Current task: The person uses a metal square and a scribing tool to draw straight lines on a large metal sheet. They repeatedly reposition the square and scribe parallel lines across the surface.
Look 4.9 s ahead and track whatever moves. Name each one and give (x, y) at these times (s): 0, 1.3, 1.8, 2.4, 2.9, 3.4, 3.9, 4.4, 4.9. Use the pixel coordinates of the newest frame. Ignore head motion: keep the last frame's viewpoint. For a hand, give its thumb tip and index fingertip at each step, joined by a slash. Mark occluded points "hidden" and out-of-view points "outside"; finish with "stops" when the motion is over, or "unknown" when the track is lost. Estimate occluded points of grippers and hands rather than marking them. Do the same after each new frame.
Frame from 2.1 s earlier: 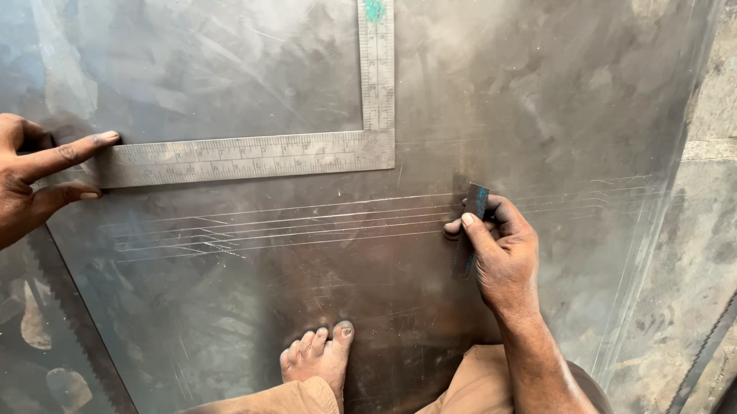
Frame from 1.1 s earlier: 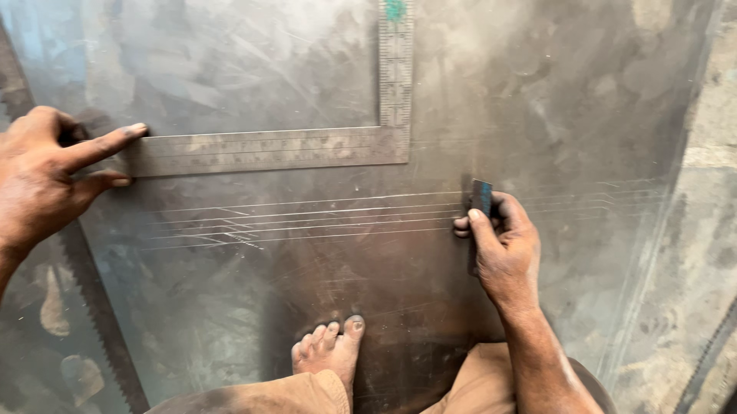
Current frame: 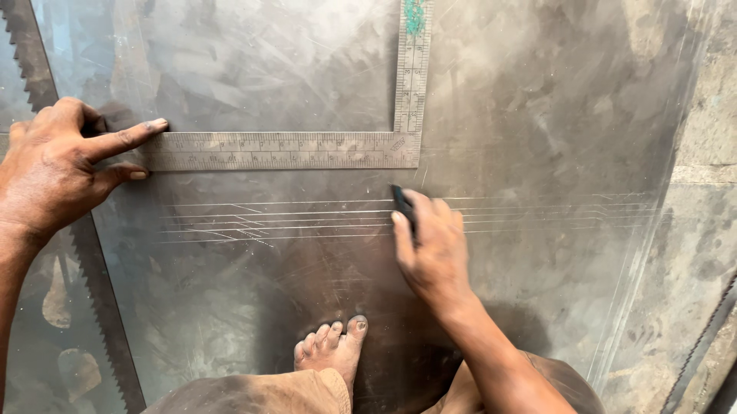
L-shaped metal square: (299, 151) (302, 150) (316, 151) (322, 157) (330, 156) (327, 154) (325, 151) (321, 140) (331, 113)
small dark scribing blade: (404, 209) (384, 202) (447, 191) (446, 189) (456, 189) (452, 188) (448, 186) (438, 206) (382, 380)
left hand: (364, 331)/(339, 335) (170, 181)/(177, 143) (162, 182)/(179, 134) (159, 183)/(181, 135) (169, 183)/(192, 135) (165, 181)/(187, 133) (166, 177)/(184, 131) (171, 167)/(190, 121) (184, 152)/(191, 104)
right hand: (399, 216)/(407, 193) (385, 206)/(392, 176) (441, 194)/(453, 172) (443, 196)/(449, 172) (451, 194)/(455, 169) (449, 192)/(455, 164) (445, 192)/(456, 166) (437, 213)/(442, 189) (388, 395)/(380, 371)

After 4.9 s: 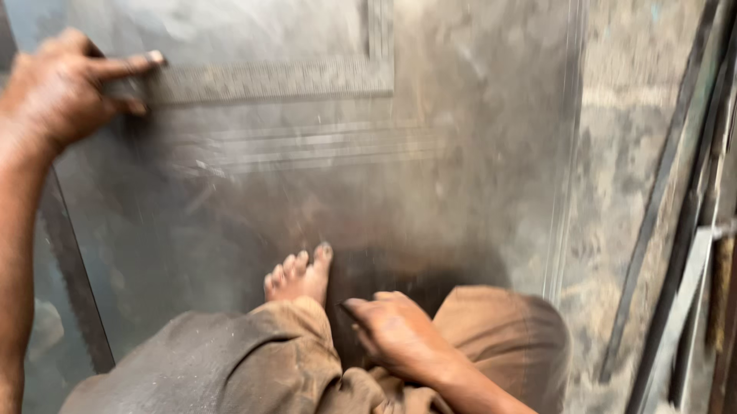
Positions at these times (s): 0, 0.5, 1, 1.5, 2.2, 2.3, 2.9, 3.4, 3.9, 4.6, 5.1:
L-shaped metal square: (288, 82) (265, 92) (253, 75) (239, 92) (362, 128) (361, 130) (358, 128) (358, 120) (359, 113) (293, 119) (315, 117)
small dark scribing blade: (354, 315) (369, 285) (386, 276) (439, 229) (405, 270) (396, 274) (399, 256) (402, 241) (502, 198) (497, 205) (485, 199)
left hand: (143, 108)/(147, 60) (189, 175)/(154, 130) (218, 203)/(183, 151) (169, 194)/(123, 146) (358, 239)/(360, 197) (345, 253)/(349, 216) (354, 329)/(363, 300) (298, 269)/(292, 250) (348, 198)/(372, 162) (325, 175)/(287, 98) (319, 211)/(314, 117)
right hand: (360, 327)/(351, 308) (368, 298)/(366, 279) (383, 287)/(385, 270) (436, 230)/(434, 228) (385, 280)/(390, 267) (388, 288)/(399, 277) (374, 289)/(391, 247) (389, 252)/(408, 225) (485, 191)/(516, 194) (481, 197)/(512, 200) (452, 198)/(493, 180)

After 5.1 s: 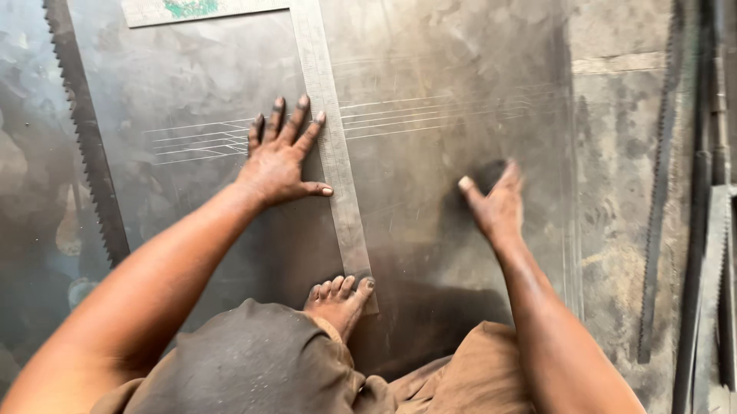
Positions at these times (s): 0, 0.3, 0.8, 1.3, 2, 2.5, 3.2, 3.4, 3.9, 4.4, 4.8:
L-shaped metal square: (327, 113) (330, 108) (329, 105) (325, 114) (330, 118) (326, 107) (241, 69) (246, 75) (290, 177) (283, 208) (286, 212)
small dark scribing blade: (493, 176) (418, 280) (408, 278) (410, 296) (409, 312) (412, 295) (410, 273) (409, 262) (459, 191) (399, 171) (401, 172)
left hand: (335, 193)/(327, 107) (340, 192)/(329, 110) (340, 201)/(328, 121) (339, 210)/(329, 134) (342, 217)/(340, 140) (371, 238)/(336, 163) (198, 186)/(168, 170) (202, 200)/(169, 163) (181, 255)/(179, 209) (145, 254)/(164, 210) (146, 253)/(168, 210)
right hand: (461, 177)/(499, 157) (372, 314)/(389, 254) (368, 322)/(382, 262) (370, 338)/(382, 282) (369, 353)/(382, 298) (369, 327)/(383, 281) (370, 296)/(382, 254) (371, 280)/(385, 238) (437, 193)/(450, 182) (386, 193)/(395, 167) (396, 198)/(398, 168)

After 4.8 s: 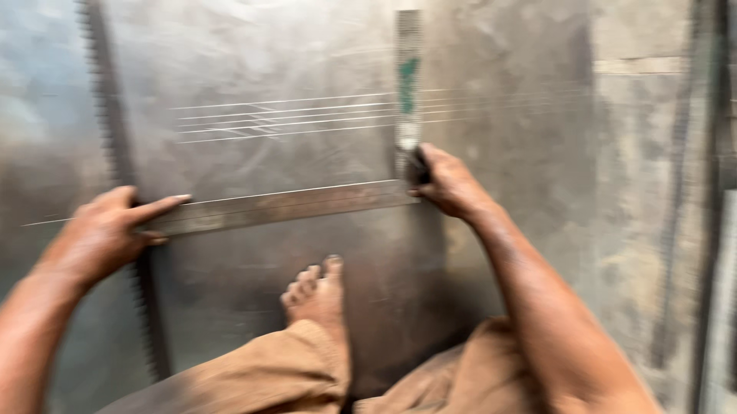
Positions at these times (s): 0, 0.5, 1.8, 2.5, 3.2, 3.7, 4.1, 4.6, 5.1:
L-shaped metal square: (301, 205) (309, 194) (290, 202) (278, 74) (292, 78) (285, 76) (281, 78) (284, 95) (297, 92)
small dark scribing blade: (420, 167) (428, 161) (426, 165) (421, 40) (435, 45) (412, 39) (406, 43) (463, 177) (460, 163)
left hand: (158, 238)/(183, 195) (156, 218)/(150, 171) (214, 226)/(190, 193) (196, 96)/(165, 63) (205, 92)/(179, 47) (176, 106)/(156, 75) (181, 100)/(161, 74) (180, 101)/(165, 73) (186, 107)/(191, 59)
right hand: (414, 193)/(418, 162) (420, 190)/(430, 161) (416, 188)/(425, 163) (416, 66)/(421, 34) (425, 74)/(421, 45) (402, 67)/(397, 31) (398, 70)/(395, 35) (455, 178)/(454, 161) (455, 164)/(448, 157)

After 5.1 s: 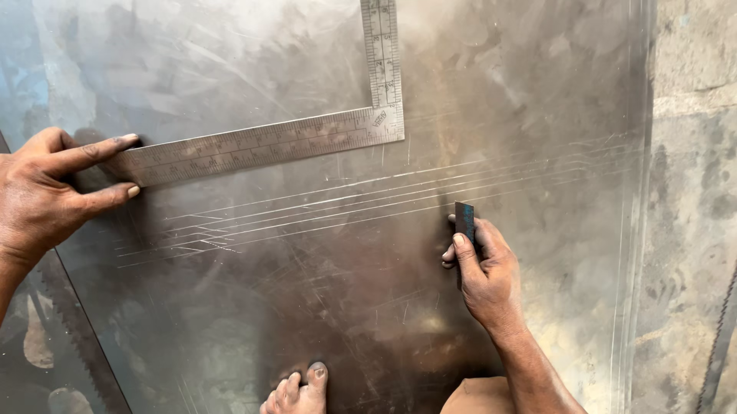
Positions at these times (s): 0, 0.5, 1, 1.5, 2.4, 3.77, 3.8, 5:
L-shaped metal square: (268, 144) (279, 141) (281, 140) (282, 138) (280, 141) (291, 145) stops
small dark scribing blade: (464, 231) (463, 233) (461, 229) (434, 162) (420, 158) (362, 176) (362, 176) (355, 182)
left hand: (137, 192)/(131, 136) (148, 189)/(142, 135) (151, 188)/(147, 133) (144, 190)/(143, 137) (138, 189)/(134, 137) (151, 197)/(153, 145) (151, 197)/(153, 145) (153, 194)/(156, 134)
right hand: (457, 235)/(450, 221) (456, 238)/(452, 220) (457, 234)/(450, 228) (430, 176)/(438, 135) (419, 180)/(430, 137) (361, 193)/(365, 156) (362, 193)/(365, 155) (358, 207)/(365, 164)

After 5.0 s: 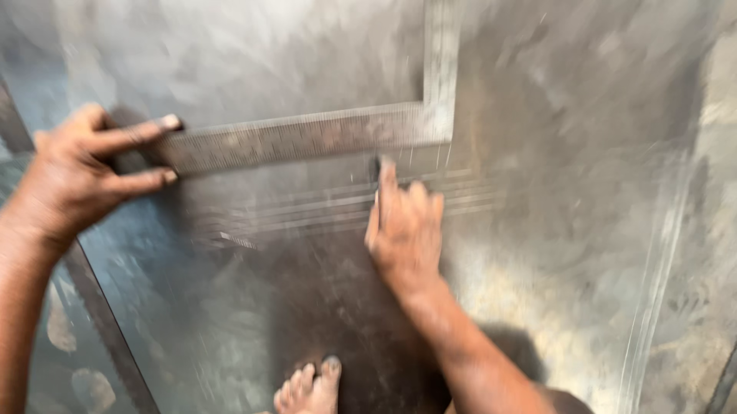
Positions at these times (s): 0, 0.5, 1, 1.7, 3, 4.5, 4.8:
L-shaped metal square: (309, 136) (313, 139) (312, 142) (308, 135) (417, 161) (422, 159) (425, 150)
small dark scribing blade: (377, 178) (388, 177) (387, 175) (377, 318) (463, 286) hidden hidden
left hand: (171, 183)/(175, 121) (173, 189)/(176, 133) (175, 184)/(172, 123) (171, 181)/(169, 129) outside/(436, 409) (435, 200)/(415, 110) (447, 193)/(419, 109)
right hand: (379, 204)/(389, 161) (387, 191)/(392, 157) (389, 193)/(393, 155) (373, 337)/(383, 301) (448, 300)/(475, 281) (412, 330)/(448, 279) (415, 332)/(450, 281)

